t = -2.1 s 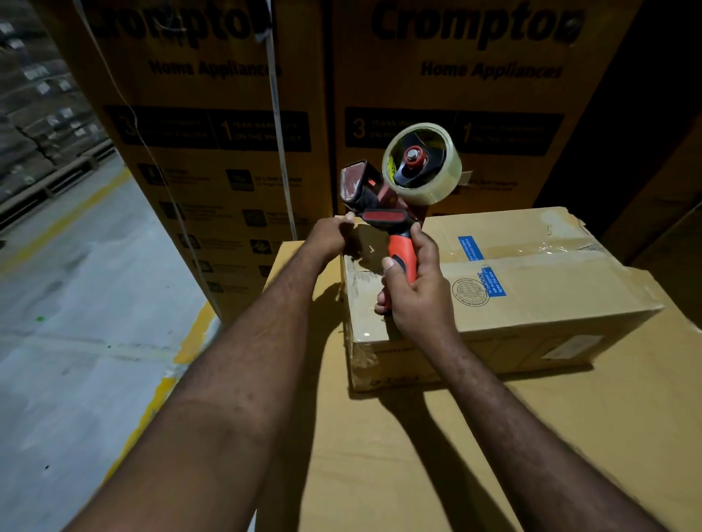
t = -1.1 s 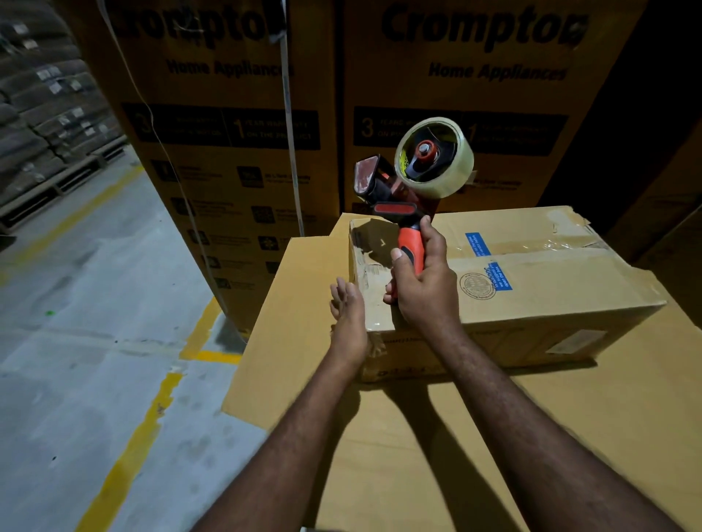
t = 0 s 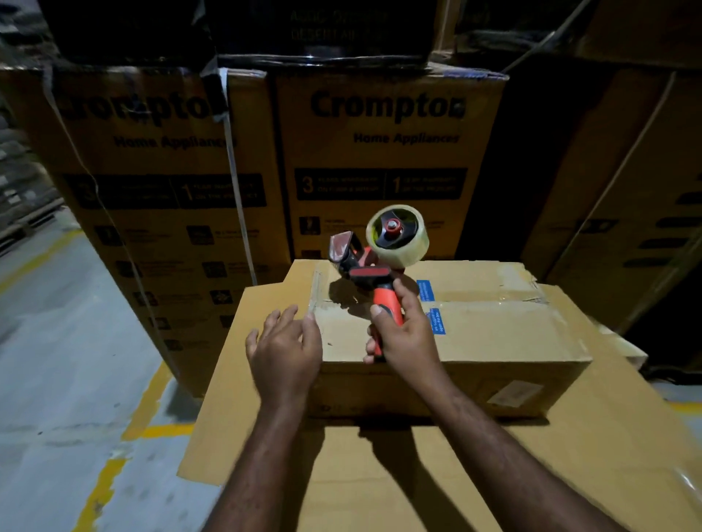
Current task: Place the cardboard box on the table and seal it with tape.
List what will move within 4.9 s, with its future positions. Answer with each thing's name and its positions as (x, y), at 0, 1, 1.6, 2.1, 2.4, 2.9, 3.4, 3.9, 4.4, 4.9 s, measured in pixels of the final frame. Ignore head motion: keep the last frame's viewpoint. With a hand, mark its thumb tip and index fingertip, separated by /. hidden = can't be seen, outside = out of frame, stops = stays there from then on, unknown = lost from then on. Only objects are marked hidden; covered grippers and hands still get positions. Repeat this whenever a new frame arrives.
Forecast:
red tape dispenser with clear tape roll: (378, 267) (658, 255) (599, 254) (594, 268) (586, 268) (581, 264) (576, 262) (606, 290) (608, 293) (639, 321)
cardboard box with blue stickers: (450, 335) (450, 335) (450, 335) (450, 335) (450, 335) (450, 335) (450, 335) (432, 314) (443, 312) (458, 306)
left hand: (304, 318)/(306, 318) (564, 262)/(577, 257) (519, 240)/(529, 237) (517, 255)/(518, 252) (514, 261)/(507, 259) (527, 263)/(522, 272) (518, 268)/(511, 282) (522, 264)/(505, 269) (544, 290)/(525, 299) (585, 297)/(575, 300)
right hand: (373, 309)/(392, 276) (643, 330)/(692, 282) (592, 302)/(621, 267) (587, 314)/(622, 280) (582, 312)/(613, 278) (584, 308)/(603, 273) (577, 306)/(598, 267) (614, 343)/(630, 297) (619, 346)/(634, 301) (650, 382)/(671, 334)

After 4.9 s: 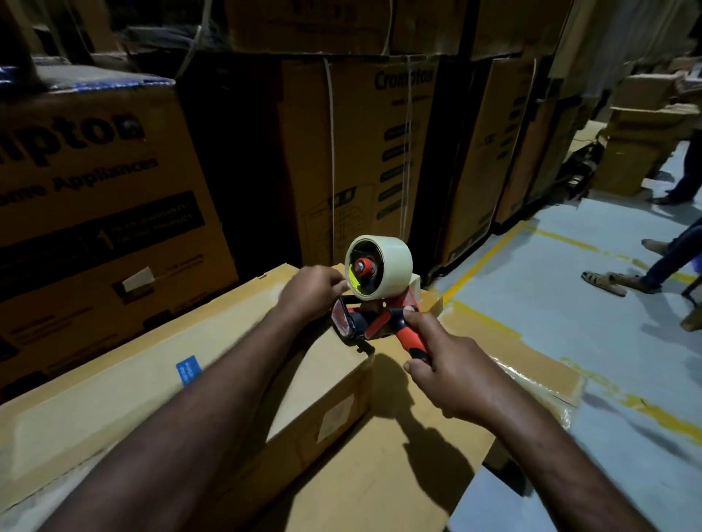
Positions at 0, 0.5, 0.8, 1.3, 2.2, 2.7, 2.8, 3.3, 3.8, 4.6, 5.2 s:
red tape dispenser with clear tape roll: (378, 302) (386, 304) (415, 334) (426, 351) (440, 387) (417, 379) (415, 376) (414, 388) (418, 380) (296, 368) (311, 383)
cardboard box with blue stickers: (203, 400) (201, 404) (192, 403) (188, 416) (192, 416) (188, 424) (182, 422) (182, 420) (134, 449) (60, 513) (54, 520)
left hand: (346, 283)/(342, 286) (343, 306)/(348, 299) (344, 296)/(336, 303) (361, 317)/(352, 341) (381, 350)/(366, 329) (379, 362)/(357, 328) (368, 358)/(354, 329) (368, 372)/(353, 336) (363, 375)/(325, 369) (285, 428)/(262, 406) (225, 518)/(185, 490)
right hand: (406, 354)/(401, 301) (415, 357)/(409, 304) (443, 397)/(440, 335) (447, 422)/(449, 360) (460, 458)/(469, 397) (443, 448)/(445, 387) (437, 447)/(437, 387) (432, 453)/(430, 392) (435, 406)/(429, 379) (303, 396)/(303, 379) (196, 478)/(167, 461)

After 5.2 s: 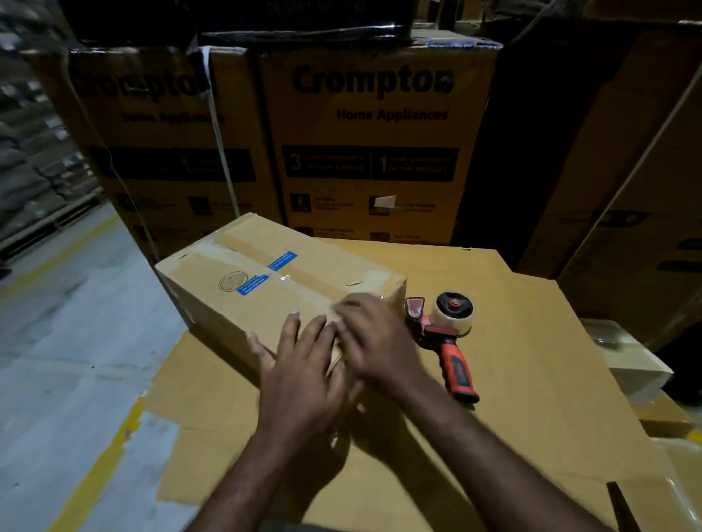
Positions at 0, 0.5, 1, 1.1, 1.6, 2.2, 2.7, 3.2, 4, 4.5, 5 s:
red tape dispenser with clear tape roll: (444, 335) (438, 316) (519, 326) (515, 325) (478, 305) (478, 314) stops
cardboard box with blue stickers: (280, 298) (284, 302) (284, 294) (284, 292) (285, 294) (274, 296) (271, 298) (285, 312) (281, 305) (267, 305) (267, 338)
left hand: (340, 360)/(332, 329) (340, 353)/(328, 333) (335, 348)/(327, 329) (337, 346)/(329, 329) (341, 345)/(338, 324) (340, 346)/(342, 319) (348, 348)/(346, 332) (298, 268)/(296, 250) (221, 231)/(212, 225) (276, 317)/(219, 313) (234, 391)/(192, 381)
right hand: (341, 323)/(335, 303) (434, 325)/(462, 308) (519, 354)/(523, 362) (512, 349)/(519, 358) (431, 291)/(448, 285) (368, 276)/(374, 251) (351, 278)/(365, 255) (328, 299)/(334, 274) (328, 297)/(339, 275) (366, 275)/(388, 264) (345, 329)/(333, 309)

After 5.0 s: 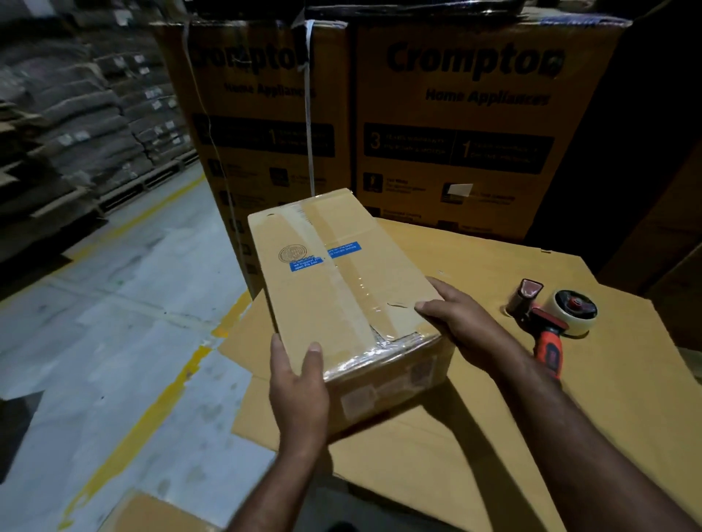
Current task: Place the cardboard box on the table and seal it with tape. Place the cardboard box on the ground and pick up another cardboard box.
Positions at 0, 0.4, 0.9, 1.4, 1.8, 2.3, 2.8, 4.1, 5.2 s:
cardboard box with blue stickers: (346, 302) (476, 295) hidden hidden outside outside outside outside hidden
left hand: (314, 343)/(276, 329) (348, 314)/(345, 272) outside outside outside outside outside outside outside
right hand: (420, 305)/(410, 284) (517, 292)/(533, 245) outside outside outside outside outside outside outside

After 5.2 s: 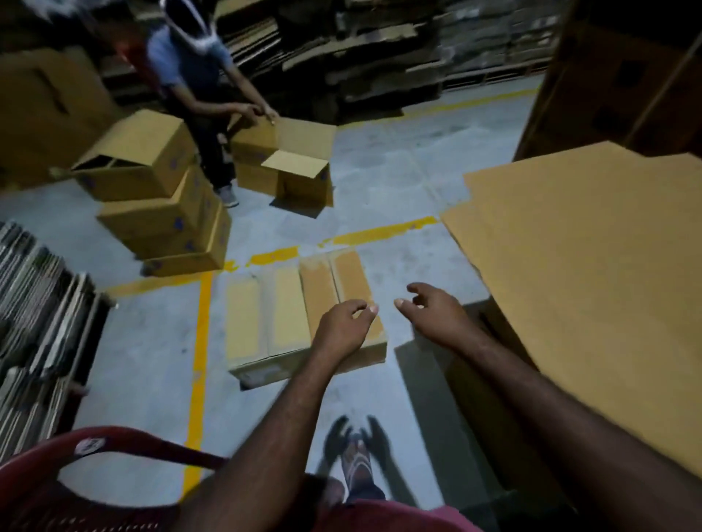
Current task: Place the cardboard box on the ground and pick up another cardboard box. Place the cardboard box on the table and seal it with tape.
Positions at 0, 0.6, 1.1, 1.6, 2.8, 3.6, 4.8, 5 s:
orange-brown cardboard box: (340, 302) (340, 302) (337, 294) (342, 301) (341, 87) outside (683, 245) (685, 251)
left hand: (376, 304)/(370, 306) (314, 287)/(316, 301) unknown
right hand: (395, 301)/(407, 288) (331, 289)/(347, 288) (356, 308)/(371, 311) (363, 326)/(373, 332) (375, 46)/(386, 66) outside outside outside

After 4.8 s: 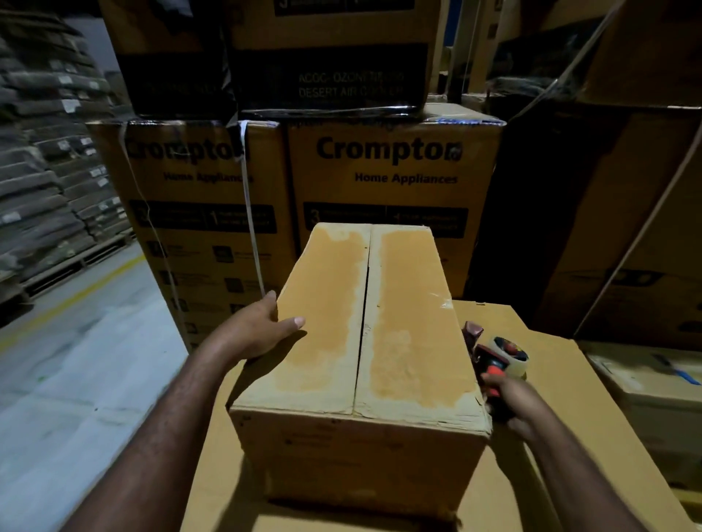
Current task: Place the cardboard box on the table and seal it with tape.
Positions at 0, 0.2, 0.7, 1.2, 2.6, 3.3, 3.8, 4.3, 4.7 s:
red tape dispenser with clear tape roll: (494, 362) (513, 307) (481, 261) (458, 239) (420, 231) (416, 221) (413, 223) (406, 229) (402, 233)
orange-brown cardboard box: (367, 362) (371, 364) (427, 368) (412, 355) stops
left hand: (302, 313)/(274, 286) (306, 297)/(288, 277) (333, 320)/(303, 296) (309, 267)/(312, 267) (392, 208)/(402, 236) (385, 226)/(393, 227) (374, 243)/(381, 238) (370, 231)/(376, 229) (373, 225)/(372, 217)
right hand: (483, 381)/(485, 384) (507, 326)/(501, 325) (470, 296)/(486, 277) (447, 267)/(463, 254) (419, 274)/(442, 241) (413, 264)/(439, 231) (414, 266)/(439, 232) (410, 272)/(431, 236) (409, 276)/(426, 239)

